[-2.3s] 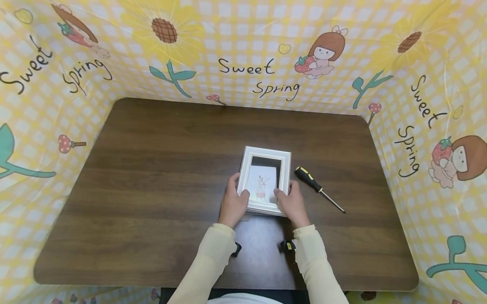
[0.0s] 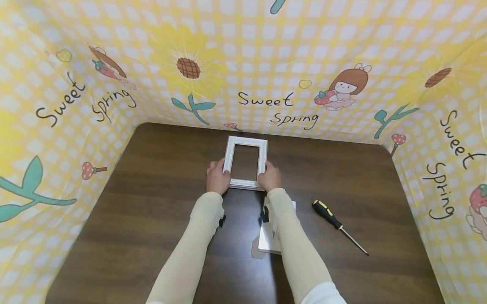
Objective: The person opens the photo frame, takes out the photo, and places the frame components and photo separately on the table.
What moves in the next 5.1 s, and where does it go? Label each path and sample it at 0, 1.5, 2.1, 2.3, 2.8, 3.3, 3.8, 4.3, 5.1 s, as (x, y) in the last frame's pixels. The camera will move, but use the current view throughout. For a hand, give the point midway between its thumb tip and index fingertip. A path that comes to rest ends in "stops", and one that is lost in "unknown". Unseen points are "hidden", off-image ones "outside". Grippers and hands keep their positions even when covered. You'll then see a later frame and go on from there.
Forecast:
clear plastic pane: hidden (279, 224) (282, 214) (285, 200) (294, 169) stops
photo of a potted plant: (272, 230) (272, 230) (272, 230) (272, 230) (272, 230) (272, 230) (272, 230) (285, 225) (296, 251)
left hand: (218, 163) (258, 222) (258, 212) (261, 198) (271, 167) (272, 168) (273, 174) (258, 203) (270, 240)
right hand: (256, 167) (283, 231) (289, 219) (293, 206) (297, 178) (299, 174) (297, 173) (290, 209) (300, 247)

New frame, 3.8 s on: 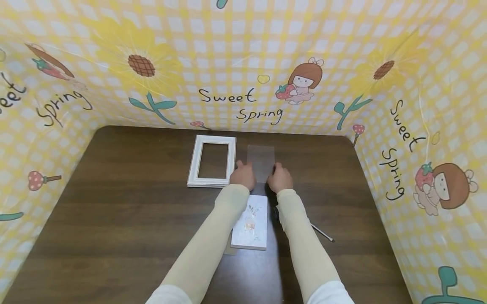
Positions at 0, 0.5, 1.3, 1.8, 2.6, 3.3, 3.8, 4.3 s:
photo of a potted plant: (250, 221) (250, 220) (263, 242) (265, 243) (255, 240) (201, 238) (197, 242) (196, 242)
brown backing board: hidden hidden hidden hidden (274, 242) (264, 246) stops
left hand: (243, 171) (227, 201) (240, 236) (241, 237) (234, 239) (179, 235) (173, 235) (177, 239)
right hand: (266, 169) (259, 203) (269, 240) (270, 242) (269, 236) (210, 226) (206, 225) (204, 226)

